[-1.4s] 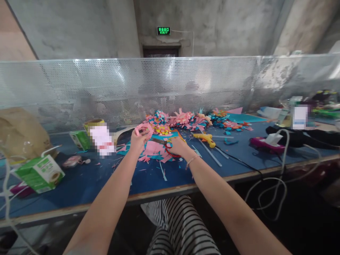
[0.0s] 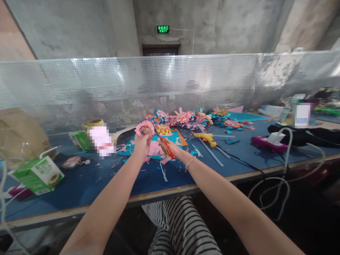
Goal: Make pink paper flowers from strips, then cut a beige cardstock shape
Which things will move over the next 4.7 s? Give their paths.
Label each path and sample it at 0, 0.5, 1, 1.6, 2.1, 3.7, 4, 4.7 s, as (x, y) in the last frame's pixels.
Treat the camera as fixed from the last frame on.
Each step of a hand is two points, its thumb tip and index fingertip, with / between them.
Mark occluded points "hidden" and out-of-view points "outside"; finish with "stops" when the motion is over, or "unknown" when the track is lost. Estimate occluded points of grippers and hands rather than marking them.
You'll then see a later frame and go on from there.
pink fringed paper ring: (145, 129) (146, 129) (146, 129) (146, 130) (146, 131) (147, 131) (147, 131) (156, 135)
red and yellow scissors: (164, 145) (163, 142) (163, 140) (164, 139) (165, 137) hidden hidden (169, 133)
left hand: (152, 131)/(145, 129) (153, 131)/(147, 131) (152, 130)/(146, 129) (153, 131)/(146, 128) (146, 128)/(145, 128) (147, 128)/(147, 127) (148, 128)/(147, 127) (162, 140)/(158, 132)

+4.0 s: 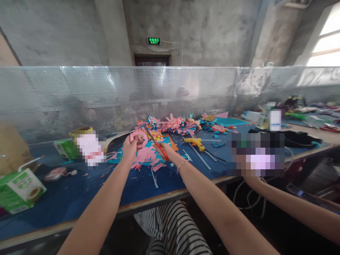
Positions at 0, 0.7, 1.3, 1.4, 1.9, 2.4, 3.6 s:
pink fringed paper ring: (139, 139) (148, 143) (146, 141) (146, 141) (147, 139) (140, 135) (143, 136)
left hand: (139, 136)/(138, 135) (153, 147)/(150, 140) (148, 140)/(144, 136) (148, 140)/(143, 136) (150, 143)/(143, 136) (144, 138)/(137, 134) (146, 138)/(140, 134)

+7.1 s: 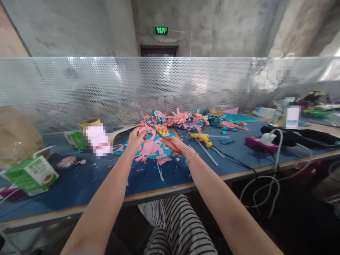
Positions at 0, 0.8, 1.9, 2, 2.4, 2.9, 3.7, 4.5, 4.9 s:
red and yellow scissors: (166, 140) (168, 137) (169, 132) (169, 134) (166, 138) (167, 139) (167, 138) (168, 139) (172, 134)
left hand: (146, 130)/(147, 130) (149, 132)/(147, 130) (156, 135)/(152, 133) (154, 134)/(150, 133) (153, 133)/(149, 132) (154, 134)/(150, 133) (153, 135)/(149, 133) (154, 136)/(150, 134) (157, 141)/(155, 136)
right hand: (158, 140)/(167, 146) (161, 135)/(163, 140) (159, 135)/(165, 135) (160, 134)/(165, 137) (159, 136)/(161, 143) (159, 135)/(163, 143) (160, 134)/(164, 145) (160, 135)/(164, 145) (163, 132)/(166, 134)

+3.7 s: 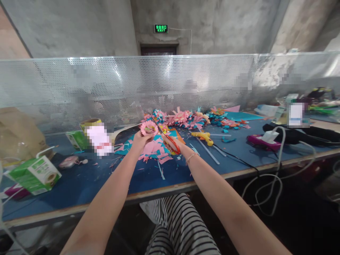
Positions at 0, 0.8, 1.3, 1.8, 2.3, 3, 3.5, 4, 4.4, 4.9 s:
pink fringed paper ring: (149, 129) (149, 129) (154, 133) (158, 131) (147, 128) (149, 128) (149, 128) (148, 128) (150, 130) (157, 131)
red and yellow scissors: (167, 137) (168, 138) (172, 133) (174, 131) (169, 133) (164, 137) (164, 137) (164, 137) (168, 134) (174, 132)
left hand: (154, 134)/(150, 132) (155, 135)/(151, 133) (158, 140)/(155, 135) (159, 137)/(157, 131) (154, 133)/(151, 131) (156, 133)/(152, 132) (156, 133)/(152, 131) (155, 132)/(152, 132) (156, 135)/(152, 133) (159, 138)/(156, 134)
right hand: (160, 133)/(165, 144) (160, 134)/(165, 144) (164, 131)/(167, 133) (162, 133)/(167, 132) (161, 132)/(165, 138) (158, 134)/(162, 142) (158, 137)/(162, 142) (158, 138)/(163, 143) (162, 131)/(165, 138) (162, 134)/(166, 134)

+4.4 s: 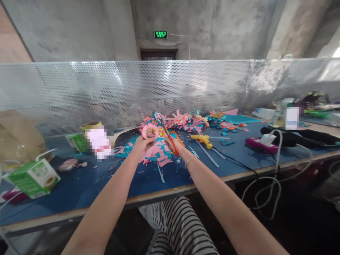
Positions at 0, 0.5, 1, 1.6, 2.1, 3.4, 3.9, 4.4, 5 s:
pink fringed paper ring: (150, 132) (157, 134) (149, 128) (152, 130) (152, 130) (154, 135) (156, 134) hidden hidden
red and yellow scissors: (168, 137) (174, 135) (167, 138) (167, 138) (167, 138) (178, 145) (183, 145) stops
left hand: (156, 138)/(153, 136) (159, 140)/(156, 137) (152, 134)/(149, 134) (154, 137)/(152, 135) (154, 137)/(152, 136) (154, 141)/(151, 138) (153, 138)/(151, 136) (143, 149)/(141, 149) (131, 147)/(133, 144)
right hand: (163, 134)/(165, 141) (162, 137)/(166, 136) (160, 139)/(165, 141) (161, 137)/(164, 144) (162, 137)/(164, 144) (175, 140)/(180, 137) (165, 137)/(166, 139) (163, 148)/(165, 151) (158, 151)/(157, 152)

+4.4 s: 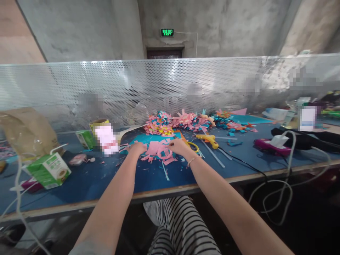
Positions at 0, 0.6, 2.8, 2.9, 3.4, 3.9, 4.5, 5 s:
red and yellow scissors: (188, 144) (188, 144) (179, 130) (178, 131) (177, 129) (176, 128) (178, 129) (187, 121)
beige cardstock sheet: (124, 132) (124, 132) (142, 128) (140, 143) (138, 154) stops
left hand: (148, 146)/(146, 146) (136, 144)/(138, 141) (130, 124)/(127, 125) (127, 138)/(125, 138) (163, 123)/(160, 124) (163, 121)/(163, 122) (171, 127)/(172, 127) (157, 131)/(160, 131)
right hand: (167, 146)/(169, 149) (163, 149)/(162, 149) (179, 134)/(185, 128) (180, 135)/(185, 128) (178, 134)/(182, 126) (178, 134)/(181, 125) (177, 134)/(182, 125) (184, 124)/(191, 120)

